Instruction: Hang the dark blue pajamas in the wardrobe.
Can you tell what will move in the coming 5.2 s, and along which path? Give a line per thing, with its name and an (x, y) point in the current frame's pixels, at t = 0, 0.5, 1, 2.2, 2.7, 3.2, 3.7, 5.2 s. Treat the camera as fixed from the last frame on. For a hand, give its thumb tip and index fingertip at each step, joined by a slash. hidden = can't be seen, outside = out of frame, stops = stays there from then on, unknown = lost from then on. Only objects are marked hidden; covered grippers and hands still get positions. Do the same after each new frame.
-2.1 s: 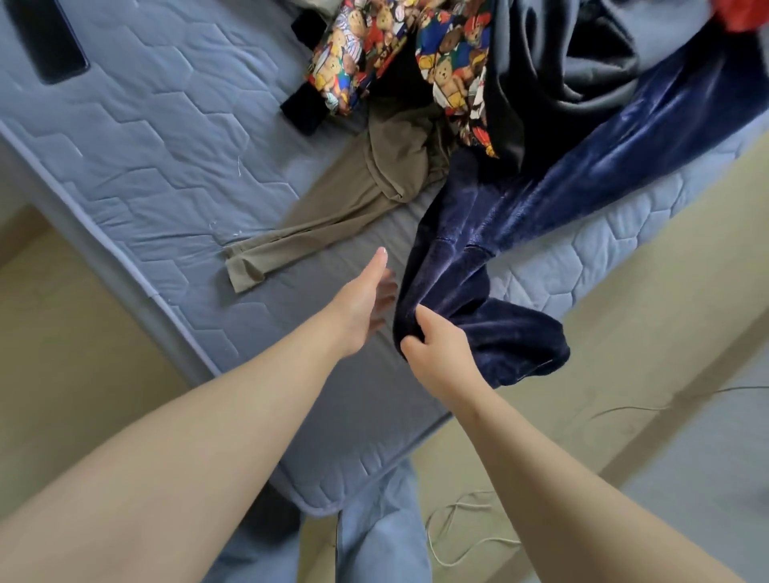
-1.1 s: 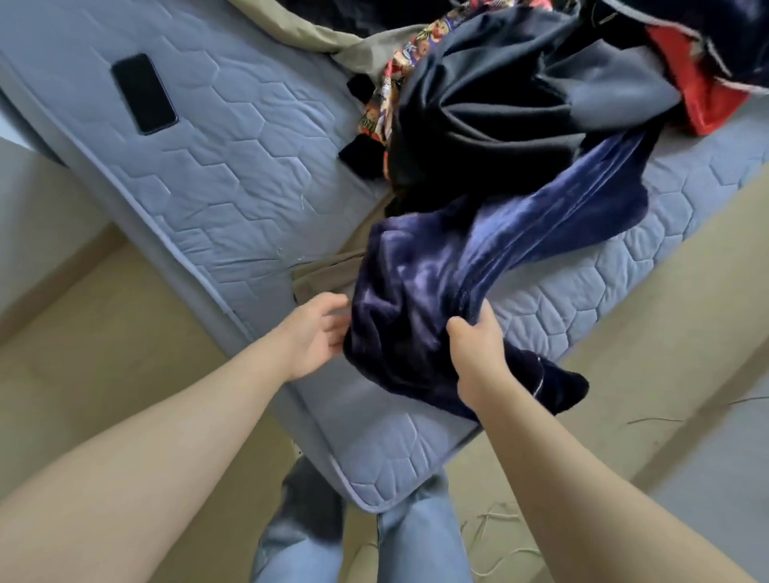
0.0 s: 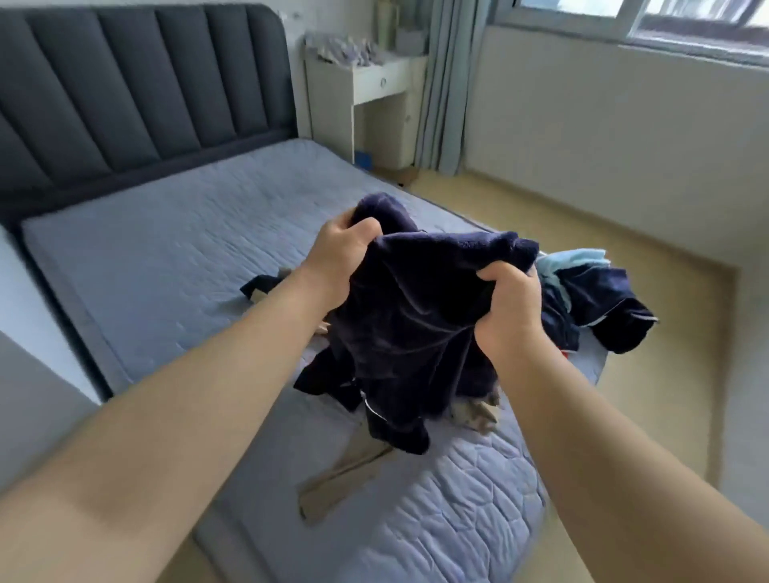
dark blue velvet pajama top: (415, 319) (243, 375) hidden hidden hidden hidden hidden hidden
left hand: (374, 235)/(396, 230) outside unknown
right hand: (476, 274)/(489, 242) (459, 131)/(414, 169) unknown

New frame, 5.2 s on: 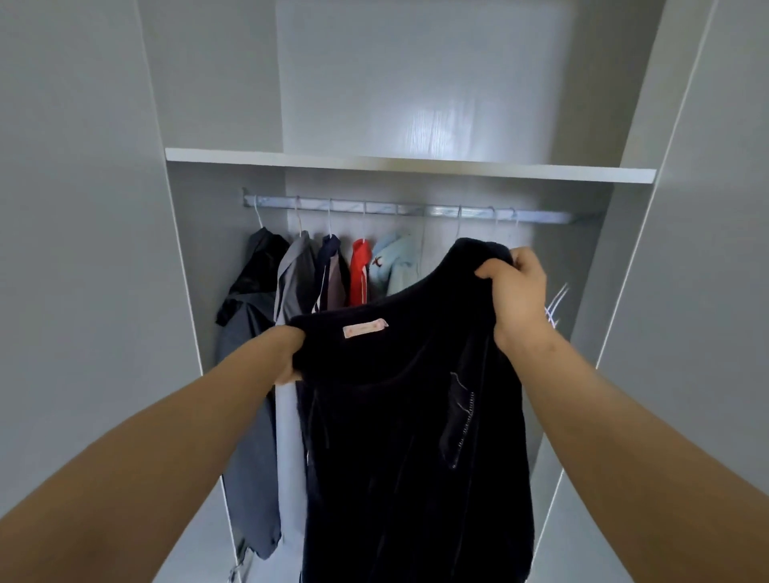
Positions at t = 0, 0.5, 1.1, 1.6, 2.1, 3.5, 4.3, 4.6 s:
dark blue velvet pajama top: (415, 439) (391, 418) (368, 352) (365, 353) (348, 385) (398, 455) (380, 453) (392, 429)
white wire hanger: hidden (425, 268) (425, 268) (422, 245) (424, 282) (502, 392) (480, 377) (496, 345)
left hand: (310, 342)/(320, 349) (358, 264)/(366, 255) (350, 257)/(357, 254) (342, 267)/(349, 264) (350, 286)/(354, 283) (378, 318)/(385, 328) (451, 307)/(450, 304) (465, 301)/(476, 288)
right hand: (476, 274)/(500, 270) (479, 338)/(479, 330) (418, 287)/(432, 276) (412, 268)/(412, 267) (410, 298)/(425, 307) (510, 353)/(530, 392) (460, 331)/(474, 355) (484, 295)/(492, 325)

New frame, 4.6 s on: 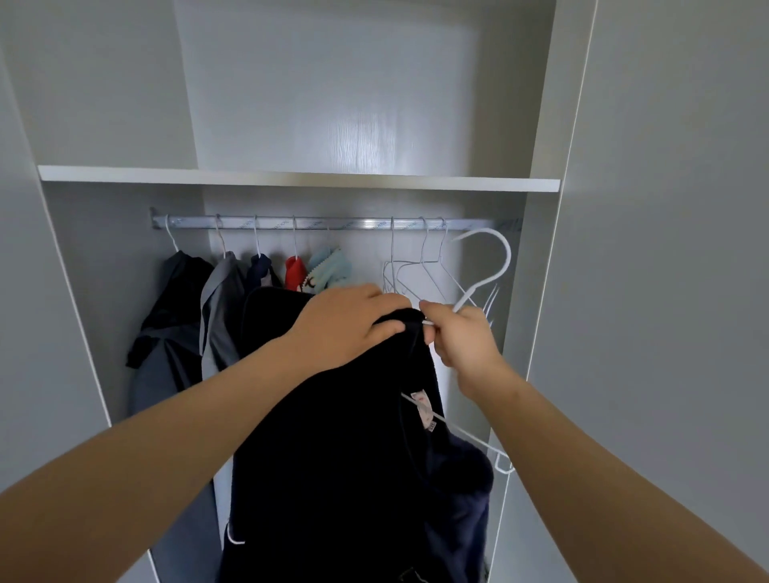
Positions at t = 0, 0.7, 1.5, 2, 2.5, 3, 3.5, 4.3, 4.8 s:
dark blue velvet pajama top: (342, 463) (342, 418) (298, 449) (346, 440) (366, 452) (373, 463) (390, 478) (406, 483) (437, 482)
white wire hanger: (439, 355) (403, 225) (336, 329) (374, 318) (410, 328) (422, 343) (428, 358) (428, 329) (453, 335)
left hand: (405, 316)/(414, 301) (338, 209)/(333, 202) (293, 310)/(285, 302) (328, 295)/(325, 290) (376, 323)/(370, 317) (339, 348)/(348, 336) (396, 363)/(390, 369) (385, 317)/(369, 333) (413, 323)/(401, 344)
right hand: (423, 307)/(434, 338) (391, 407)/(398, 406) (398, 353)/(415, 350) (420, 340)/(435, 309) (422, 350)/(409, 323) (436, 349)/(429, 326) (447, 357)/(442, 344) (490, 354)/(493, 352) (456, 341)/(468, 339)

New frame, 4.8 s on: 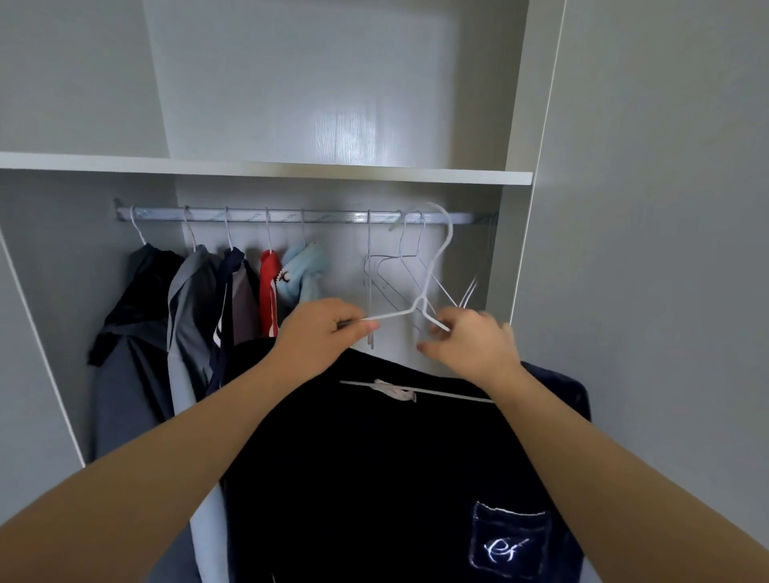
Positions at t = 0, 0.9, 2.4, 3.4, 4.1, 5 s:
dark blue velvet pajama top: (396, 481) (384, 475) (431, 485) (375, 415) (321, 325) (339, 352)
white wire hanger: (418, 331) (394, 318) (463, 342) (363, 312) (338, 253) (332, 264)
left hand: (376, 318)/(362, 340) (355, 309)/(342, 329) (442, 336)/(414, 346) (325, 305)/(329, 302) (307, 288)/(312, 281) (346, 286)/(348, 284)
right hand: (421, 336)/(433, 334) (461, 338)/(465, 349) (473, 349)/(503, 374) (364, 345)/(357, 344) (342, 258)/(332, 256) (357, 284)/(358, 281)

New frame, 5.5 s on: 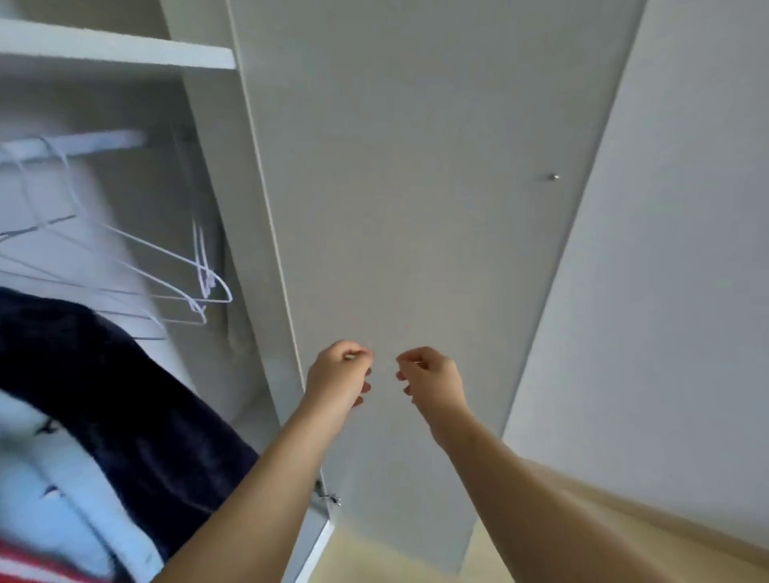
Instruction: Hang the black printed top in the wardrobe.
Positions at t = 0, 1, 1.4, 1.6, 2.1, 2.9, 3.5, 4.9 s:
left hand: (364, 350)/(373, 353) outside outside outside unknown
right hand: (407, 365)/(394, 360) outside outside unknown

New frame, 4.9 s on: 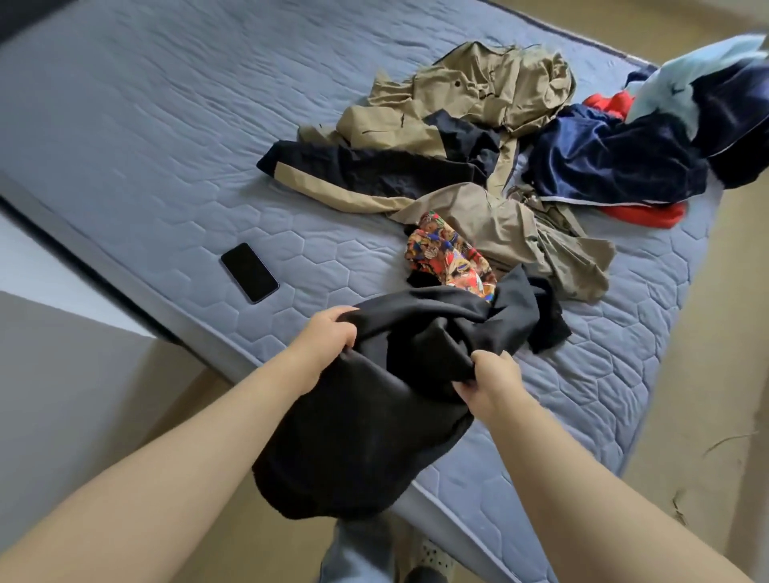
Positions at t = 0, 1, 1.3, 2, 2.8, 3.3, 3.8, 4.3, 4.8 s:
black top with teddy bear print: (390, 379) (459, 411) outside hidden hidden hidden hidden hidden hidden
left hand: (346, 339)/(369, 314) (389, 267)/(392, 267) unknown
right hand: (464, 360)/(476, 339) (719, 366)/(748, 446) unknown

